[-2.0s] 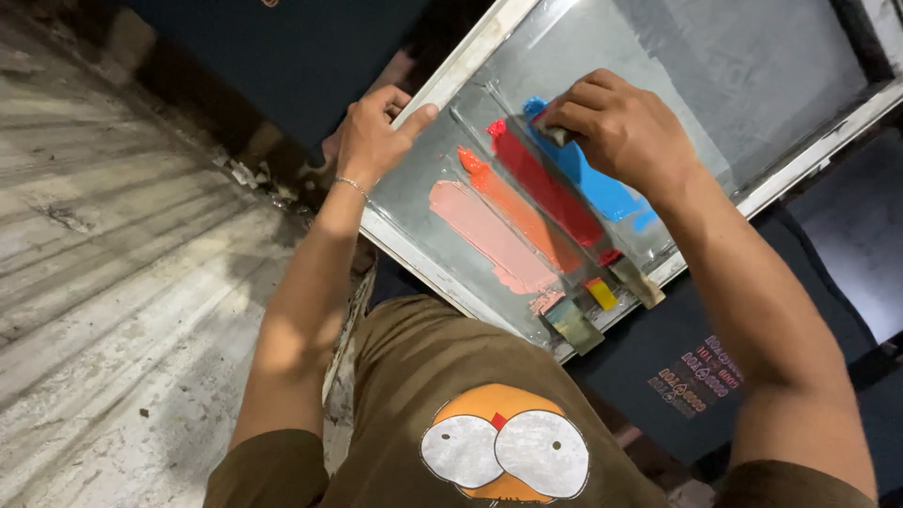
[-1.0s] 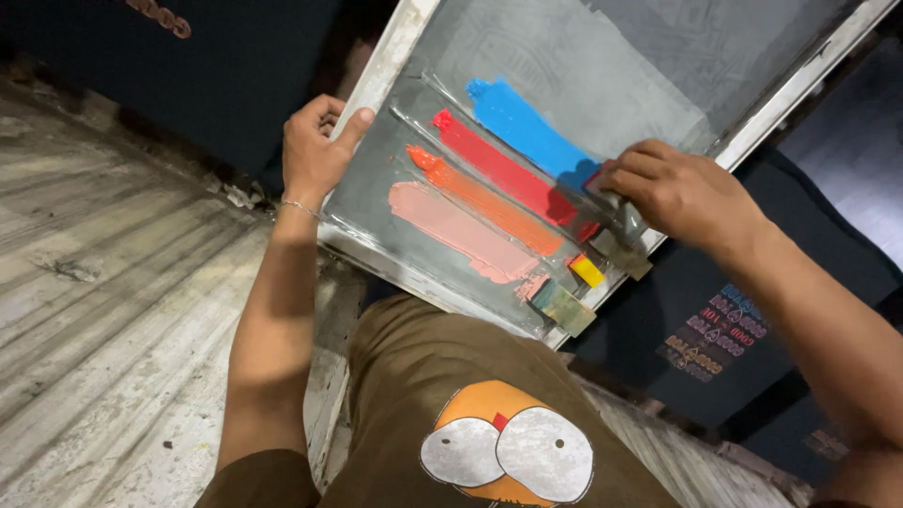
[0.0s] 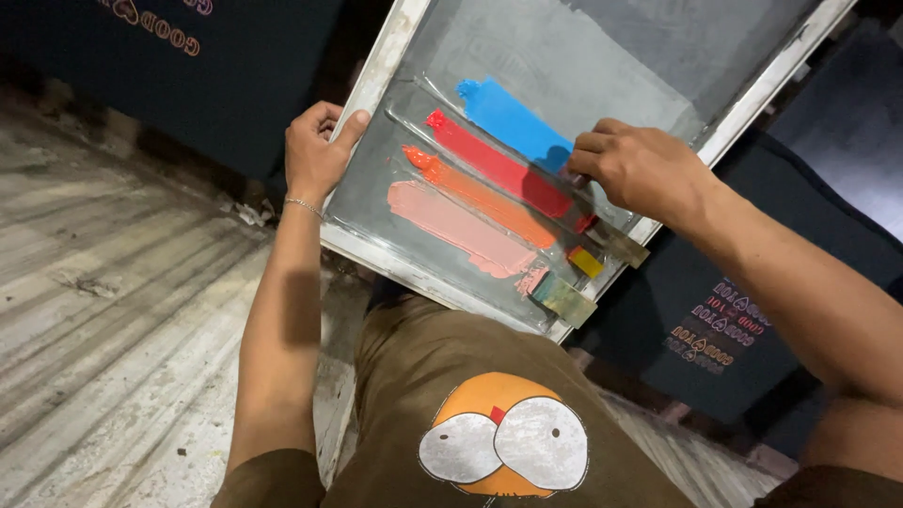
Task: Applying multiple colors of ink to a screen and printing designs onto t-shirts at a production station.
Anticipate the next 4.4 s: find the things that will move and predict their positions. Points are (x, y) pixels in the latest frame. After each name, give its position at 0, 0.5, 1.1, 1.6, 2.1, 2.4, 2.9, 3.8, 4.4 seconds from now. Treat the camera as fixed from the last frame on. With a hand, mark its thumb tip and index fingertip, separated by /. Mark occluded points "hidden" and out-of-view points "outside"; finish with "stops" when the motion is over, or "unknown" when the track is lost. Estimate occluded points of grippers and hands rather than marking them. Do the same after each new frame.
screen printing frame: (564, 113) (566, 107) (572, 93) (577, 70) (540, 61) (481, 61) (473, 59) (477, 72) (477, 94)
wide squeegee with red blade: (578, 172) (647, 159) (588, 159) stops
squeegee with green blade: (563, 299) (563, 299) (563, 299) (563, 299) (563, 299) (563, 299) (563, 299) (563, 299) (485, 270)
left hand: (362, 115)/(352, 121) (367, 112)/(354, 118) (365, 109)/(354, 121) (350, 94)/(348, 103) (292, 54)/(293, 58) (260, 48)/(259, 66) (251, 84)/(249, 101) (258, 78)/(256, 91) (270, 82)/(270, 93)
right hand: (593, 162)/(588, 177) (642, 176)/(649, 165) (681, 234)/(689, 231) (644, 308)/(606, 279) (576, 334)/(558, 303) (558, 317)/(537, 287) (566, 310)/(543, 286) (550, 292)/(543, 272) (473, 265)/(493, 261)

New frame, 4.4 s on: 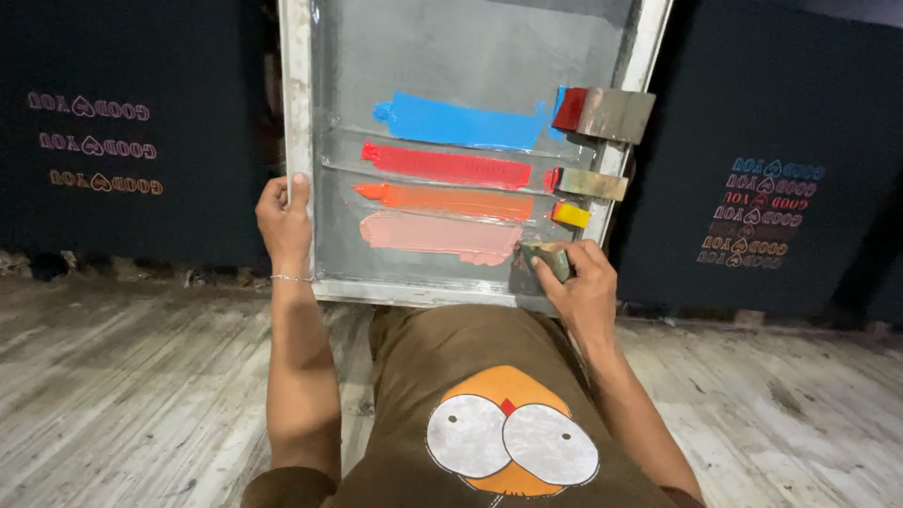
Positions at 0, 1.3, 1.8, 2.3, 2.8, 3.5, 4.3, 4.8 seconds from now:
screen printing frame: (473, 99) (458, 106) (463, 98) (464, 112) (467, 101) (465, 100) (453, 101) (428, 102)
small yellow squeegee: (571, 214) (571, 214) (571, 214) (571, 214) (570, 215) (568, 215) (400, 202) (408, 194)
squeegee with green blade: (547, 258) (470, 269) (378, 258) (452, 259) (529, 255) (555, 263) stops
right hand: (534, 257)/(551, 246) (494, 257)/(478, 263) (399, 250)/(390, 251) (460, 261)/(458, 257) (536, 270)/(526, 252) (574, 235)/(593, 225) (392, 200)/(382, 204) (391, 200)/(409, 199)

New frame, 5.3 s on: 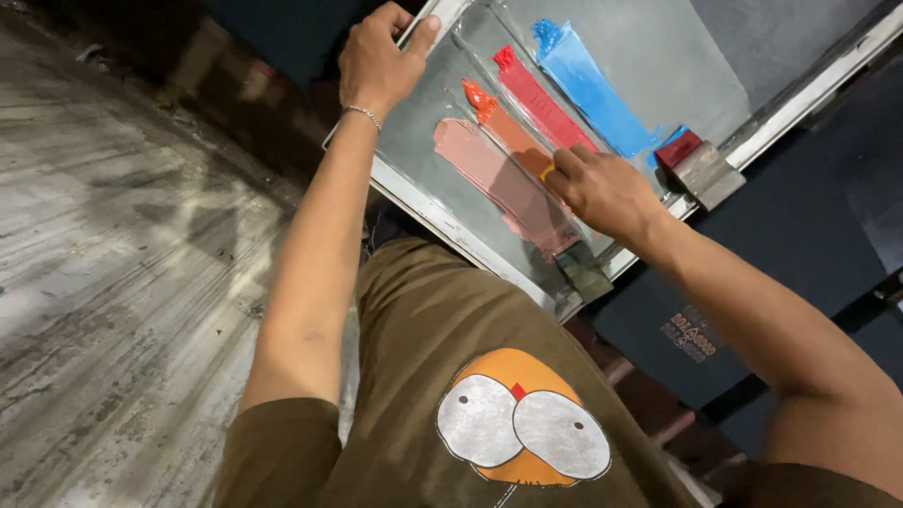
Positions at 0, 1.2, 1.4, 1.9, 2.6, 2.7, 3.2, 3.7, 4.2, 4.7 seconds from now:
screen printing frame: (635, 71) (633, 75) (634, 71) (636, 67) (644, 73) (643, 74) (635, 82) (625, 85) (609, 78) (621, 89)
small yellow squeegee: (547, 174) (557, 178) (586, 206) (493, 123) (553, 184) (519, 151) (545, 165) (607, 220) (616, 240) (610, 239)
right hand: (565, 176)/(569, 189) (571, 184)/(575, 195) (613, 211)/(592, 210) (502, 123)/(513, 134) (595, 176)/(556, 179) (540, 144)/(525, 143) (559, 166)/(566, 181) (613, 232)/(606, 215) (620, 252)/(636, 252) (646, 235)/(677, 220)

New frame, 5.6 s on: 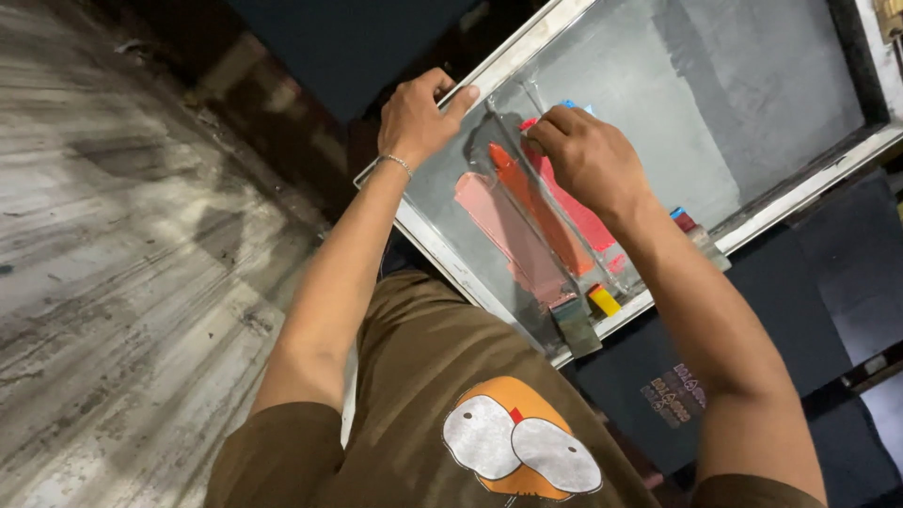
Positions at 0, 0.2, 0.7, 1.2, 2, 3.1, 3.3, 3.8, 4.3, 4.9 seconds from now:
screen printing frame: (642, 148) (641, 151) (646, 163) (650, 163) (646, 164) (629, 162) (637, 162) (665, 148) (668, 127) (665, 151)
wide squeegee with red blade: (700, 237) (700, 237) (700, 237) (700, 237) (700, 237) (700, 237) (695, 243) (606, 143) (587, 122) (643, 214)
narrow wooden squeegee: (533, 143) (534, 150) (577, 204) (607, 247) (580, 209) (638, 289) stops
right hand: (540, 137)/(541, 150) (556, 145)/(543, 160) (610, 208)/(583, 215) (622, 251)/(603, 244) (609, 220)/(588, 220) (690, 282)/(718, 300) (701, 255)/(755, 265) (631, 144)/(628, 130) (610, 114)/(598, 126) (690, 218)/(650, 222)

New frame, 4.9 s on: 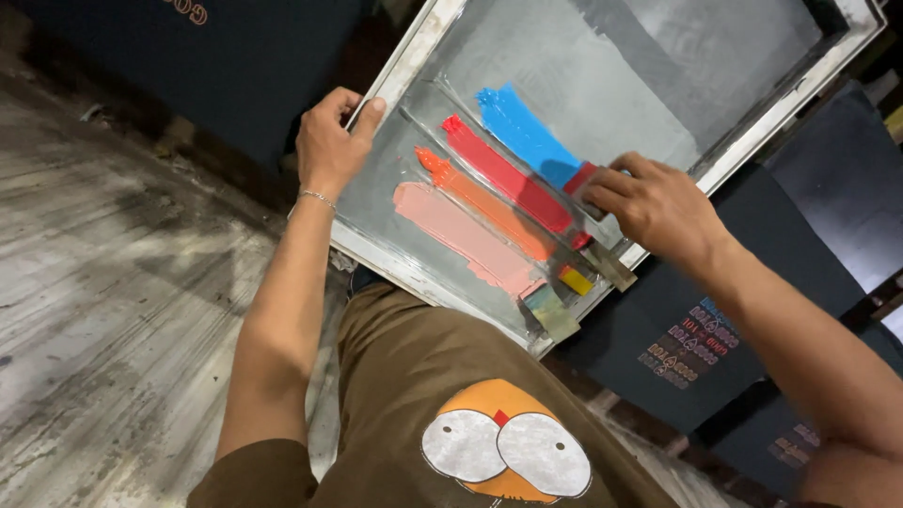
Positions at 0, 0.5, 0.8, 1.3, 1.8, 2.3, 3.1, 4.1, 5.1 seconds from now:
screen printing frame: (593, 120) (598, 113) (598, 120) (593, 130) (583, 136) (581, 141) (584, 132) (576, 127) (566, 130)
wide squeegee with red blade: (588, 188) (511, 125) (530, 147) (591, 201) (656, 204) (652, 216) (652, 216) (652, 216) (646, 200)
left hand: (380, 101)/(363, 117) (379, 103)/(365, 111) (380, 104)/(367, 112) (380, 104)/(367, 114) (379, 101)/(365, 108) (372, 98)/(358, 112) (373, 111)/(362, 119) (356, 88)/(343, 101) (367, 97)/(356, 104)
right hand: (630, 186)/(591, 198) (523, 114)/(522, 126) (541, 138)/(543, 152) (605, 192)/(600, 204) (647, 212)/(668, 203) (658, 297)/(612, 283) (674, 311)/(625, 286) (671, 319)/(636, 284) (640, 205)/(698, 199)

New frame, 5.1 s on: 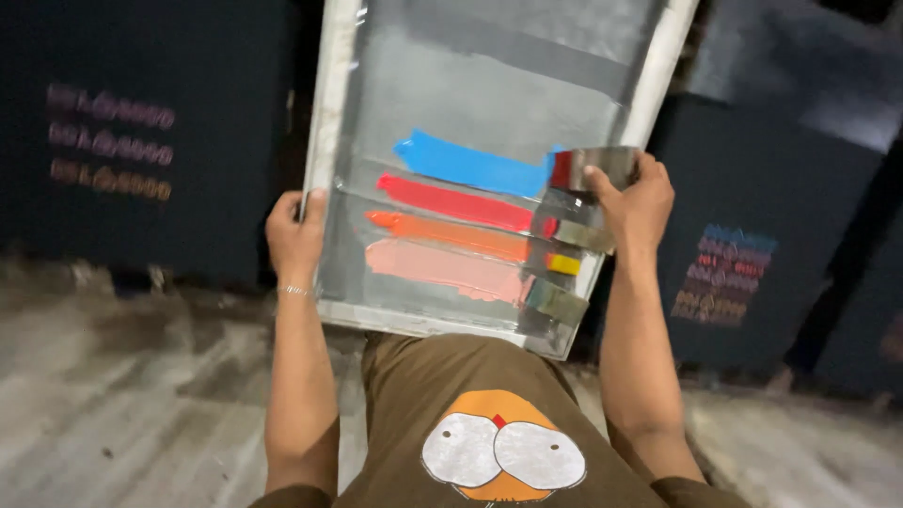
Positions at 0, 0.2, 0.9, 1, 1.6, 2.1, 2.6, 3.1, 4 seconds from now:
screen printing frame: (494, 141) (501, 133) (496, 118) (500, 123) (495, 122) (499, 127) (497, 137) (502, 133) (494, 141)
wide squeegee with red blade: (593, 168) (533, 148) (440, 161) (464, 165) (482, 169) (449, 168) (514, 184) (573, 175) (599, 182)
right hand: (588, 175)/(638, 147) (523, 152)/(545, 141) (463, 147)/(454, 169) (490, 154)/(485, 175) (489, 163)/(479, 172) (459, 154)/(467, 169) (530, 174)/(528, 188) (575, 186)/(576, 177) (585, 237)/(625, 226)

